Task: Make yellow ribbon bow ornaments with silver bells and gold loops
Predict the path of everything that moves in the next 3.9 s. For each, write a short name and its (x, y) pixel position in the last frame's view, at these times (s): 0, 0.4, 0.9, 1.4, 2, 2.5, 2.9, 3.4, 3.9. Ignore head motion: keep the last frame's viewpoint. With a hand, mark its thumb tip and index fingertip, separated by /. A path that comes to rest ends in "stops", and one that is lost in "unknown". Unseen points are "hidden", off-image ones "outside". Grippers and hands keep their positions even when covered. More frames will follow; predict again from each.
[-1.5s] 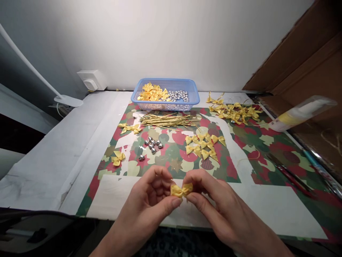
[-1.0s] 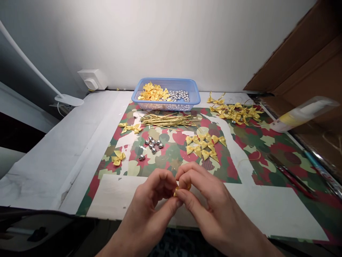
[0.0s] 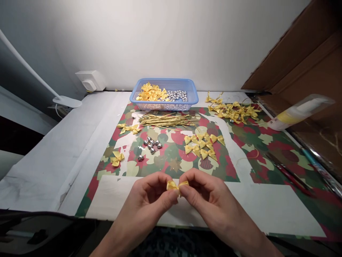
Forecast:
yellow ribbon bow: (177, 186) (176, 186) (176, 182) (175, 184) (173, 143) (167, 140) hidden hidden hidden
yellow ribbon bow: (135, 129) (135, 129) (135, 129) (135, 129) (135, 129) (135, 129) (135, 129) (135, 129) (128, 139)
left hand: (181, 186)/(177, 195) (178, 182)/(172, 195) (171, 169)/(178, 187) (182, 188)/(174, 195) (148, 164)/(148, 158) (119, 161)/(124, 159) (126, 175)/(132, 175) (124, 179)/(131, 177) (113, 173)/(122, 170)
right hand: (178, 182)/(179, 196) (186, 174)/(183, 188) (179, 178)/(183, 189) (177, 167)/(187, 188) (179, 138)/(180, 142) (167, 128)/(167, 133) (169, 139)/(172, 143) (149, 131)/(150, 132) (136, 138)/(138, 145)

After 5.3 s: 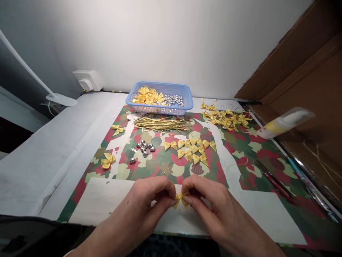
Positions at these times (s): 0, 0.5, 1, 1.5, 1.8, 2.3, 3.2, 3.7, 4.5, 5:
yellow ribbon bow: (180, 198) (177, 202) (177, 202) (171, 197) (168, 195) (170, 194) (170, 194) (171, 189) (174, 197) (175, 199)
left hand: (173, 194)/(175, 203) (171, 195)/(170, 206) (171, 197)/(170, 205) (174, 200)/(174, 186) (173, 196)/(174, 182) (173, 194)/(164, 175) (177, 198)/(169, 187) (177, 188)/(170, 189) (176, 198)/(173, 198) (172, 201)/(167, 205)
right hand: (188, 193)/(186, 202) (186, 195)/(188, 205) (186, 198)/(185, 207) (181, 194)/(175, 204) (174, 191)/(175, 202) (177, 179)/(175, 181) (174, 186)/(170, 187) (171, 177)/(173, 172) (180, 185)/(181, 197) (182, 189)/(183, 199)

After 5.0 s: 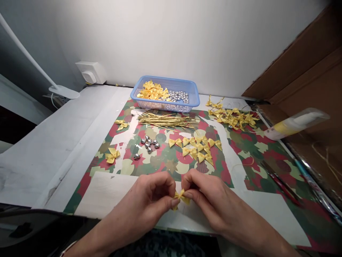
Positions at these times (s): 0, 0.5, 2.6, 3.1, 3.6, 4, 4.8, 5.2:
yellow ribbon bow: (180, 196) (178, 198) (172, 152) stops
yellow ribbon bow: (122, 124) (122, 124) (122, 124) (124, 125) (135, 136) (168, 177) (169, 193) (169, 195)
left hand: (178, 199)/(173, 202) (181, 200)/(171, 198) (96, 133)/(102, 128) (126, 121)/(124, 115) (131, 131)/(133, 125) (155, 165)/(161, 161) (166, 192)/(168, 196) (163, 193)/(165, 202)
right hand: (188, 187)/(189, 198) (186, 184)/(182, 186) (161, 184)/(164, 195) unknown

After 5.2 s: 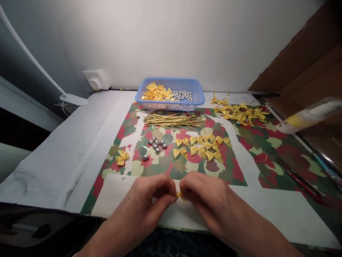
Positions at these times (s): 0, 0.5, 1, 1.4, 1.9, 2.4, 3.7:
yellow ribbon bow: (180, 195) (181, 194) (184, 190) (182, 191) (181, 194) (183, 192) (178, 188)
left hand: (174, 194)/(177, 202) (175, 190)/(173, 201) (180, 192)/(178, 178) (179, 187)/(178, 184) (177, 179)/(178, 177) (180, 186)/(177, 171) (181, 188)/(173, 172)
right hand: (194, 192)/(192, 204) (191, 189)/(189, 198) (193, 184)/(191, 194) (194, 188)/(188, 194) (191, 186)/(182, 174) (191, 181)/(184, 170) (186, 179)/(183, 179)

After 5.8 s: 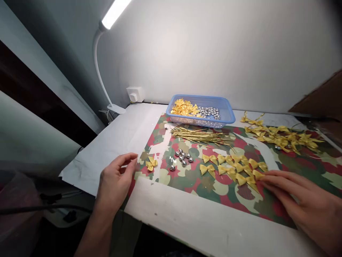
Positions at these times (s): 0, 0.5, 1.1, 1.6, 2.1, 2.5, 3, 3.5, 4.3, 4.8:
yellow ribbon bow: (152, 164) (153, 165) (198, 202) (202, 200) (203, 210) (204, 206) (214, 220) (213, 220) (211, 228) (212, 230)
left hand: (139, 158)/(139, 155) (153, 164)/(157, 164) (200, 200)/(201, 202) (202, 194)/(200, 199) (207, 205)/(208, 188) (209, 204)/(207, 199) (205, 194)/(211, 207) (213, 212)/(216, 214) (205, 218)/(204, 231) (212, 216)/(210, 230)

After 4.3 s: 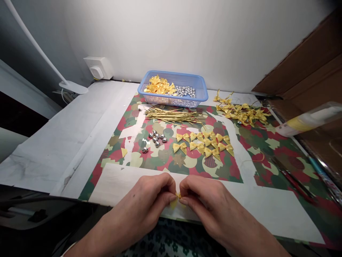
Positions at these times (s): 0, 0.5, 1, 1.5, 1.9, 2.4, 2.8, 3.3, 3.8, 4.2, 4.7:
yellow ribbon bow: (177, 198) (177, 199) (179, 194) (180, 190) (184, 190) (183, 187) (179, 190) (183, 185) (183, 182) (183, 183) (183, 178)
left hand: (172, 191)/(170, 202) (177, 188)/(174, 200) (184, 195)/(179, 180) (183, 191)/(176, 189) (183, 189)/(179, 195) (178, 176)/(179, 176) (188, 190)/(182, 177) (186, 188)/(184, 187) (186, 182)/(185, 188) (181, 174)/(188, 187) (174, 165)/(185, 181)
right hand: (186, 193)/(191, 206) (188, 193)/(193, 207) (189, 191)/(193, 202) (184, 178)/(181, 181) (183, 189)/(188, 204) (183, 184)/(187, 197) (180, 180)/(185, 192) (184, 168)/(183, 178) (183, 178)/(184, 192) (185, 177)/(186, 191) (185, 171)/(186, 185)

